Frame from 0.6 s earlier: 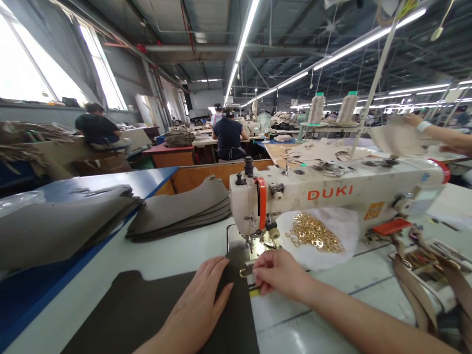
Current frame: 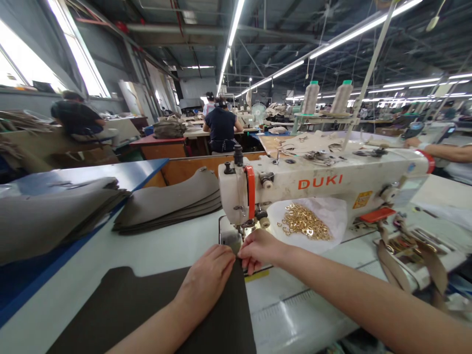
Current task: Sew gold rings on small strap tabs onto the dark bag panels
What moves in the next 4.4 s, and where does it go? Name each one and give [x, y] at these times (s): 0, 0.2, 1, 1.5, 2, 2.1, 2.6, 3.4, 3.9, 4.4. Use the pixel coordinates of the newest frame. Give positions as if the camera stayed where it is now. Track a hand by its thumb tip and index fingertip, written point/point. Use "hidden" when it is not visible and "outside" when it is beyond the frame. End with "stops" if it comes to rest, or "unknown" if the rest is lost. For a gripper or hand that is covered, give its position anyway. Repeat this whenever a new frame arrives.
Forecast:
dark bag panel: [151, 310] [152, 309] [158, 296] [160, 294] [163, 295] [161, 297] [166, 293] [180, 269] [175, 276] [175, 272]
small dark strap tab: [240, 256] [239, 256] [243, 266] hidden hidden hidden hidden hidden hidden hidden
left hand: [232, 258]/[237, 265] [233, 257]/[237, 265] [232, 256]/[238, 264] [233, 255]/[239, 262] [234, 257]/[239, 264] [233, 258]/[239, 264] [235, 251]/[243, 257] [239, 235]/[245, 241] [235, 246]/[242, 241] [232, 250]/[244, 243]
right hand: [237, 258]/[240, 261] [239, 257]/[241, 262] [250, 302]/[248, 293] [242, 289]/[237, 292] [241, 286]/[237, 279] [241, 282]/[238, 276] [244, 274]/[243, 271] [250, 256]/[246, 254] [249, 264]/[243, 259] [248, 263]/[244, 261]

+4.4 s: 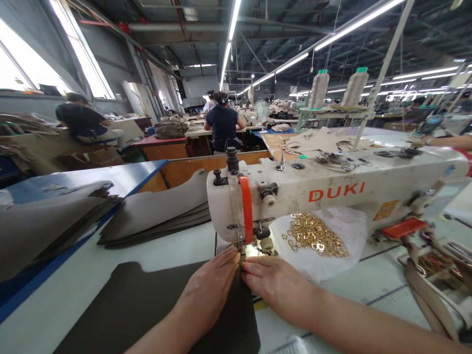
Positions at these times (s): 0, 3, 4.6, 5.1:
dark bag panel: [159, 305] [150, 209] stops
small dark strap tab: hidden [151, 297] outside [223, 275]
left hand: [230, 270]/[244, 260] outside unknown

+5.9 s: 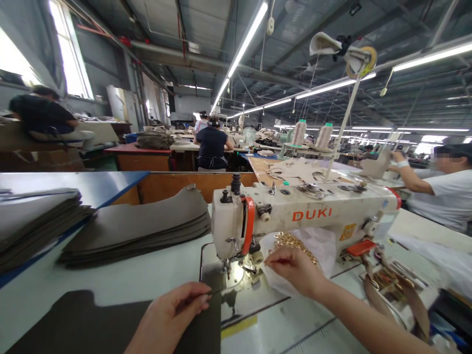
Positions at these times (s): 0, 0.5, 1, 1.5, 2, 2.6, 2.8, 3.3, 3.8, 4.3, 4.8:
dark bag panel: [122, 326] [122, 326] [122, 326] [122, 326] [122, 326] [122, 326] [122, 326] [122, 326] outside outside outside
gold D-ring: [264, 264] [222, 309] [224, 303] [213, 309] [211, 324] [211, 317] [213, 316] [210, 319] [218, 311] hidden hidden
small dark strap tab: [215, 291] [217, 305] [218, 304] [207, 311] [217, 319] [214, 312] [214, 311] [215, 316] [226, 309] [225, 305] [225, 300]
left hand: [206, 299]/[210, 295] [210, 313]/[215, 314] [217, 314]/[211, 313] [213, 306]/[213, 305] [207, 332]/[207, 331] [210, 325]/[200, 324] [213, 322]/[202, 318] [210, 326]/[204, 322] [204, 336]/[210, 302] [218, 312]/[224, 319] [218, 308]/[222, 322]
right hand: [269, 265]/[263, 270] [223, 307]/[217, 311] [226, 304]/[221, 300] [213, 308]/[219, 306] [210, 344]/[214, 326] [220, 319]/[221, 322] [220, 320]/[220, 323] [220, 320]/[219, 329] [231, 312]/[230, 314] [226, 307]/[227, 312] [232, 299]/[227, 309]

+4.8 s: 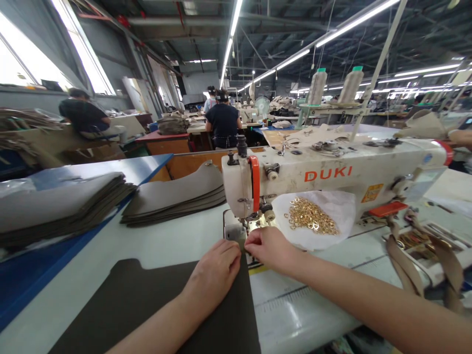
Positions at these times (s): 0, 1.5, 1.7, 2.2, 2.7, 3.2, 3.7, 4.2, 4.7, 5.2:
dark bag panel: [155, 305] [157, 299] [161, 296] [162, 294] [160, 296] [157, 298] [175, 273] [180, 263] [176, 268] [178, 266]
left hand: [237, 255]/[241, 264] [240, 253]/[244, 264] [239, 252]/[244, 263] [242, 252]/[245, 261] [240, 252]/[244, 260] [237, 253]/[244, 258] [243, 236]/[249, 243] [245, 228]/[249, 233] [241, 233]/[248, 235] [236, 246]/[248, 237]
right hand: [250, 249]/[246, 256] [258, 293]/[254, 288] [247, 290]/[246, 286] [246, 289]/[243, 290] [247, 279]/[243, 272] [248, 275]/[242, 270] [253, 256]/[251, 254] [255, 249]/[249, 246] [252, 256]/[247, 251] [253, 260]/[248, 257]

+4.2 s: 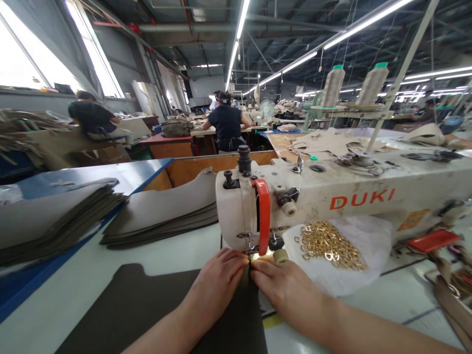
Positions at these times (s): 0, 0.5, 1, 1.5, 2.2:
dark bag panel: [162, 309] [155, 319] [158, 314] [164, 300] [161, 308]
left hand: [247, 261]/[252, 267] [241, 267]/[251, 268] [235, 284]/[251, 270] [233, 280]/[250, 267] [238, 271]/[247, 260]
right hand: [260, 287]/[252, 282] [256, 301]/[249, 293] [256, 307]/[250, 301] [254, 301]/[253, 299] [255, 295]/[250, 290]

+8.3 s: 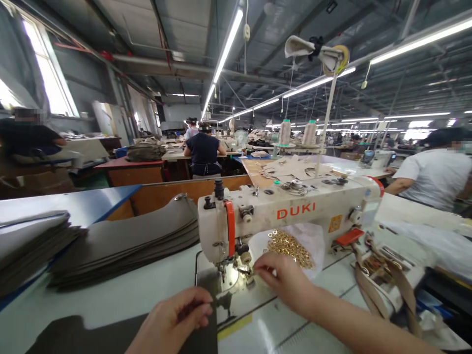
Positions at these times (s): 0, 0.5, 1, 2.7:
right hand: [257, 274]/[253, 280] [255, 259]/[255, 251] [243, 279]/[243, 281] unknown

